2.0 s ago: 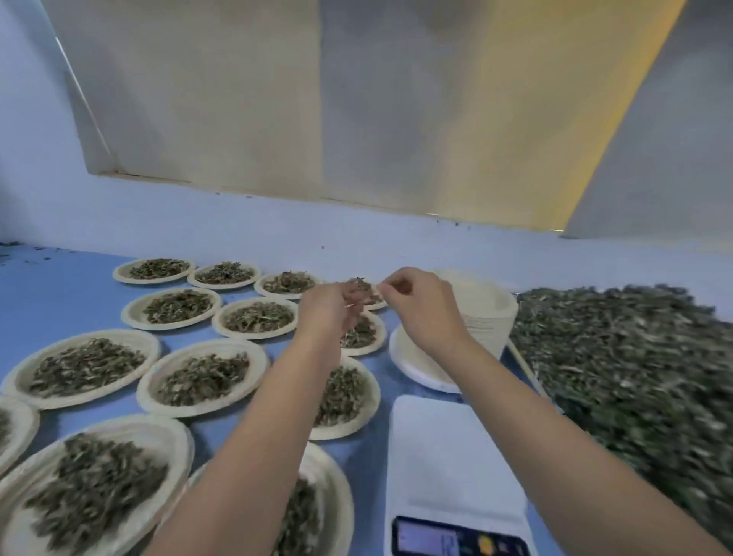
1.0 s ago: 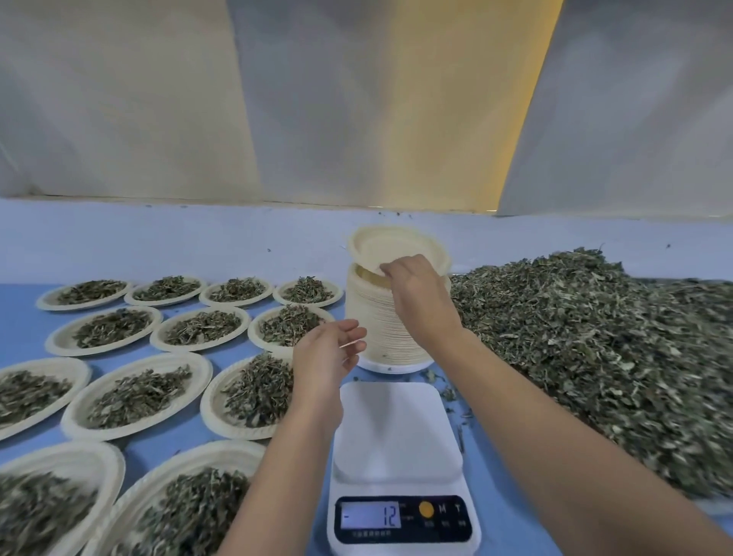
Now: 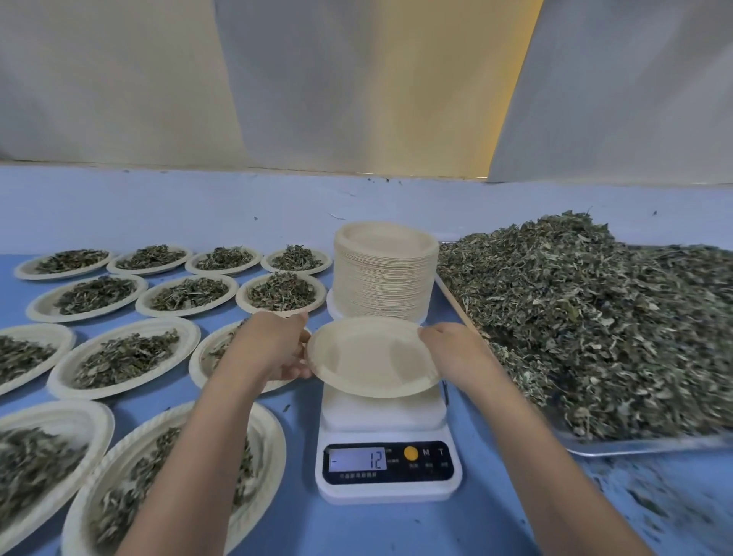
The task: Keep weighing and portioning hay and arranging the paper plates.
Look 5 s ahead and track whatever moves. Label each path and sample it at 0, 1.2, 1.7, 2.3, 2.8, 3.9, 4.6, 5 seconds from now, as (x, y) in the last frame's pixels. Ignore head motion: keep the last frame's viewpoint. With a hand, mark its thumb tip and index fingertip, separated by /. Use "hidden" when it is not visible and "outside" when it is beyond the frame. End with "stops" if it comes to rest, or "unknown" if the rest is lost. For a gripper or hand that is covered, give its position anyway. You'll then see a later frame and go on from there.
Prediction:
beige paper plate: (372, 357) (381, 377) stops
handful of dried green hay: hidden hidden hidden (517, 320) (507, 323) (506, 317) (419, 256) (361, 327)
left hand: (304, 312)/(313, 341) (394, 321)/(401, 341) (433, 295)/(460, 303) (433, 296)/(459, 305) (432, 293)/(457, 301) (415, 295)/(439, 303) (340, 290)/(356, 289) (339, 267)/(346, 265)
right hand: (423, 328)/(428, 345) (500, 355)/(521, 345) (484, 324)/(493, 288) (491, 314)/(497, 320) (477, 326)/(478, 322) (505, 298)/(502, 297) (436, 215)/(426, 207) (350, 307)/(339, 292)

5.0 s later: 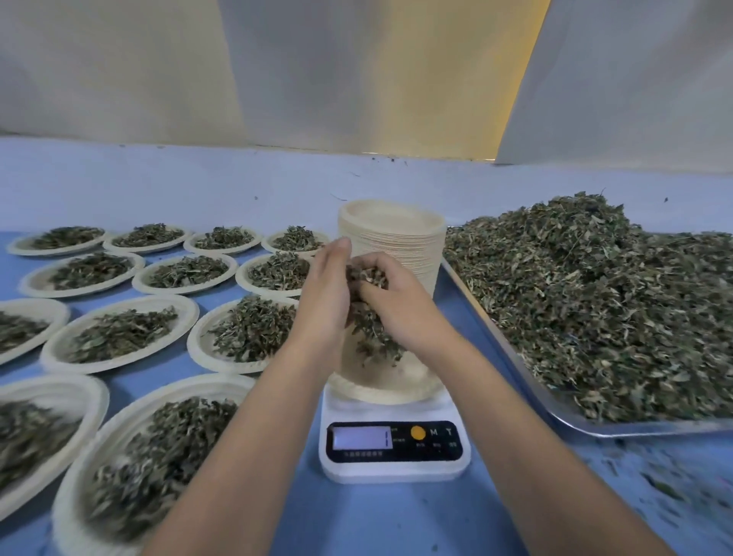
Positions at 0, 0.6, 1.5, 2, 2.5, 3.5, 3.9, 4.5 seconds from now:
handful of dried green hay: (366, 304) (370, 302) (349, 288) (348, 285) (361, 286) (328, 275) (328, 276) (345, 289)
left hand: (344, 239)/(352, 239) (376, 260)/(396, 258) (347, 249)/(339, 245) (332, 263)/(330, 261) (328, 269)/(331, 263) (320, 252)/(325, 250) (324, 252)/(330, 250) (341, 263)/(351, 259)
right hand: (355, 283)/(344, 267) (356, 284)/(365, 235) (390, 270)/(371, 272) (341, 307)/(344, 273) (379, 290)/(375, 272) (393, 262)/(379, 262) (389, 301)/(361, 278) (350, 290)/(348, 260)

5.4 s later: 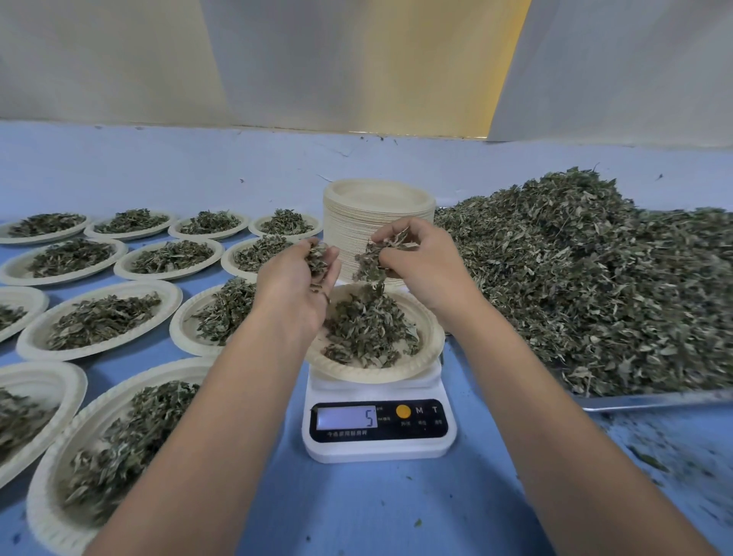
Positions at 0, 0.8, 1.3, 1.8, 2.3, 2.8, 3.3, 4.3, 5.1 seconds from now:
handful of dried green hay: (315, 261) (305, 258) (306, 258) (309, 259) (322, 258) (354, 244) (382, 229) (531, 292) hidden
left hand: (306, 244)/(320, 239) (299, 241)/(312, 236) (299, 241)/(313, 235) (303, 243)/(316, 238) (314, 239)/(329, 236) (341, 236)/(358, 222) (366, 223)/(386, 210) (540, 256)/(559, 273) (521, 298)/(554, 284)
right hand: (380, 257)/(372, 240) (362, 234)/(359, 239) (367, 229)/(362, 233) (362, 236)/(358, 246) (355, 243)/(350, 236) (338, 259)/(348, 238) (369, 244)/(375, 224) (529, 271)/(509, 280) (528, 274)/(519, 246)

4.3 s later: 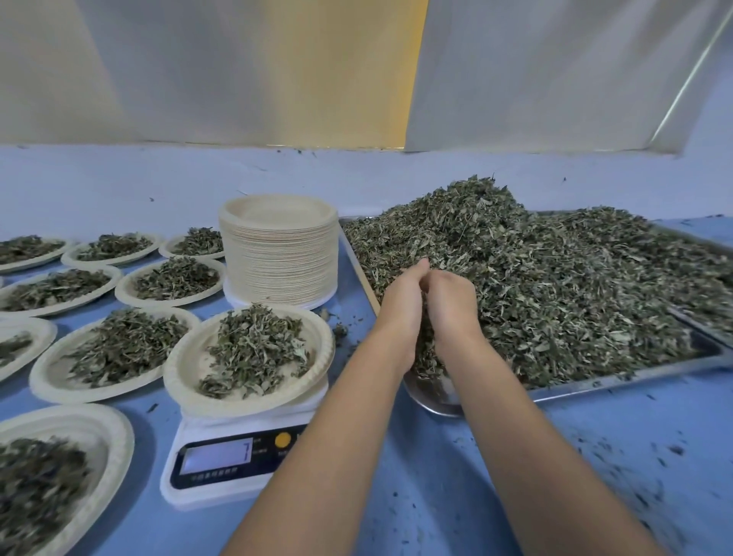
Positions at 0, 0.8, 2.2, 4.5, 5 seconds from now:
beige paper plate: (249, 357) (249, 357) (264, 349) outside outside
left hand: (427, 265)/(447, 280) (412, 308)/(441, 291) (182, 329)/(184, 298) unknown
right hand: (424, 280)/(406, 290) (421, 282)/(410, 256) (318, 297)/(306, 279) outside outside

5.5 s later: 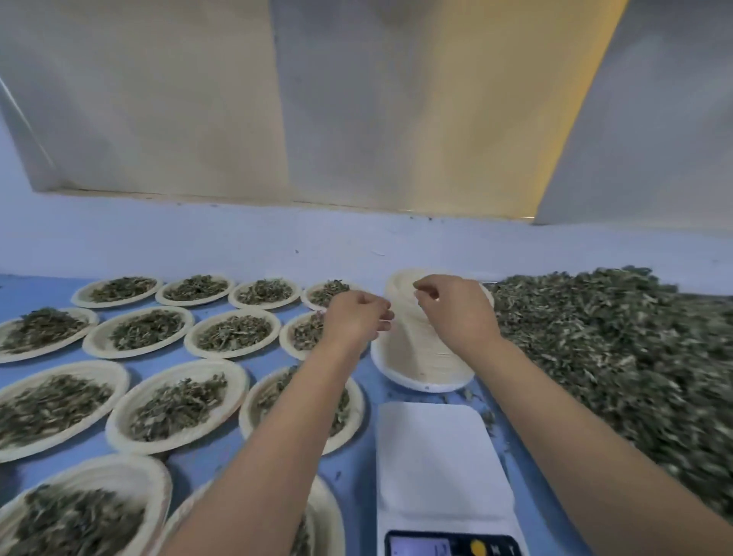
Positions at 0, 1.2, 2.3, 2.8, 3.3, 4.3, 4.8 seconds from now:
beige paper plate: (435, 292) (431, 310) (440, 447) (456, 458) stops
handful of dried green hay: hidden hidden hidden hidden hidden (571, 402) (582, 365)
left hand: (381, 303)/(391, 308) (376, 319)/(380, 338) (353, 408)/(367, 449) (444, 391)/(453, 388) (492, 404)/(513, 409) (475, 401)/(499, 408) (445, 393)/(471, 396)
right hand: (419, 288)/(414, 284) (422, 349)/(421, 324) (505, 414)/(490, 421) (561, 436)/(562, 399) (568, 401)/(601, 371) (556, 407)/(552, 402) (593, 335)/(577, 327)

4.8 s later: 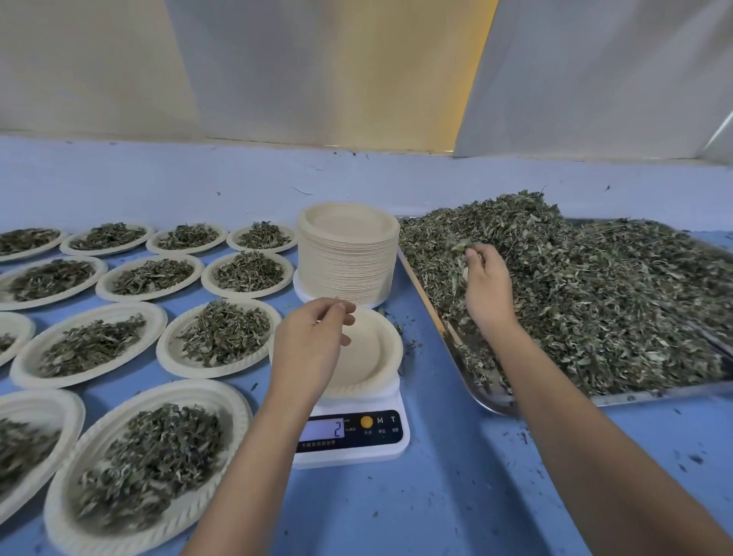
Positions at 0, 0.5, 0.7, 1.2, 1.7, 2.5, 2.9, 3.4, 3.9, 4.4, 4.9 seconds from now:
handful of dried green hay: (465, 275) (331, 303) (320, 320) (313, 312) (292, 308) (285, 303) (287, 304) (291, 304) (307, 294) (397, 295) (478, 315)
left hand: (334, 303)/(357, 303) (270, 276)/(274, 274) (281, 273)/(284, 261) (314, 301)/(310, 285) (283, 295)/(278, 278) (282, 287)/(276, 269) (285, 288)/(280, 269) (291, 288)/(284, 274) (307, 284)/(300, 269) (398, 284)/(394, 271) (489, 299)/(488, 298)
right hand: (472, 247)/(464, 243) (329, 270)/(317, 270) (306, 295)/(293, 285) (316, 319)/(309, 269) (340, 311)/(326, 287) (331, 294)/(322, 294) (337, 289)/(325, 289) (325, 294)/(319, 281) (334, 294)/(327, 290) (423, 282)/(409, 294) (495, 289)/(485, 297)

